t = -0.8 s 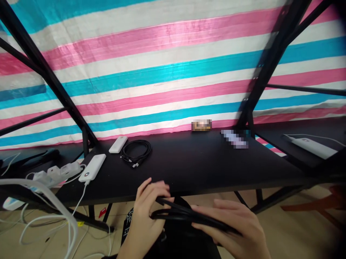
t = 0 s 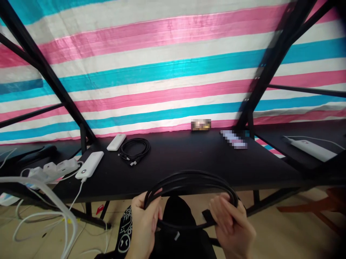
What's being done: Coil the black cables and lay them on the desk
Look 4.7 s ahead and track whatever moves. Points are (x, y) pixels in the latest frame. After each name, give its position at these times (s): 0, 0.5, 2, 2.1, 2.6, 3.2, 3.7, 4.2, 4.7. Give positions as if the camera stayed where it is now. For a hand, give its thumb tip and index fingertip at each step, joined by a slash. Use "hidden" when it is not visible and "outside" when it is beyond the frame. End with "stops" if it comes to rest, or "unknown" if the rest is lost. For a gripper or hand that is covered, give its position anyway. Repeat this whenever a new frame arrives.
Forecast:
coiled black cable: (189, 200) (182, 190) outside outside outside outside (152, 250) (153, 237) (148, 219)
left hand: (160, 189)/(147, 216) (163, 199)/(158, 238) outside/(182, 252) outside/(176, 253) (158, 248)/(174, 256) (150, 236)/(165, 235) (132, 228)/(138, 246) (132, 210)/(142, 221) (133, 205)/(125, 215)
right hand: (218, 195)/(230, 223) (205, 201)/(222, 226) unknown

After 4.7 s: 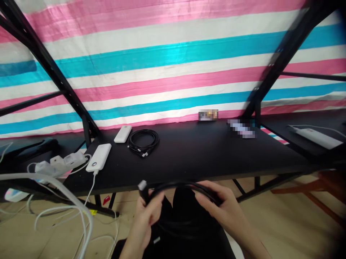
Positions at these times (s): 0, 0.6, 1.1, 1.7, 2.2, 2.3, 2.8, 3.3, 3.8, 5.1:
coiled black cable: (183, 209) (190, 200) (184, 203) (194, 220) (202, 220) (205, 217) (189, 216) (191, 240) outside (155, 165)
left hand: (164, 195)/(154, 205) (158, 197)/(149, 217) (147, 192)/(151, 208) (158, 206)/(151, 240) (165, 211)/(175, 231) (165, 210)/(179, 224) (166, 198)/(170, 210) (179, 204)/(178, 214) (180, 226)/(173, 250) (139, 168)/(141, 189)
right hand: (193, 192)/(189, 192) (223, 185)/(231, 216) (209, 188)/(200, 191) (205, 189)/(196, 175) (212, 184)/(206, 179) (218, 183)/(213, 178) (197, 186)/(192, 170) (204, 204)/(195, 196) (203, 227)/(193, 221) (157, 182)/(159, 190)

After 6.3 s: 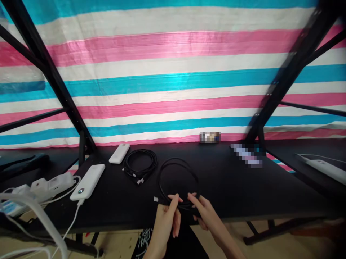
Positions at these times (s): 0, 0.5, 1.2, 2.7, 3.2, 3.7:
coiled black cable: (178, 183) (178, 172) (178, 171) (178, 179) stops
left hand: (178, 193)/(182, 202) (175, 178)/(180, 187) (165, 186)/(167, 187) unknown
right hand: (185, 192)/(188, 201) (192, 181)/(193, 180) (199, 186)/(199, 188) outside outside outside/(247, 240)

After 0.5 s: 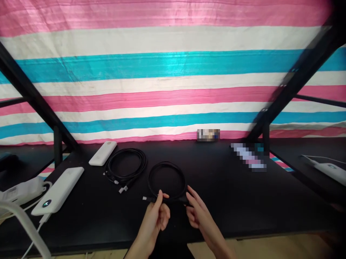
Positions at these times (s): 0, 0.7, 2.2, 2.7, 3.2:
coiled black cable: (167, 181) (167, 182) (165, 192) stops
left hand: (163, 189)/(170, 197) (150, 199)/(154, 198) unknown
right hand: (185, 192)/(186, 186) (192, 200)/(192, 200) unknown

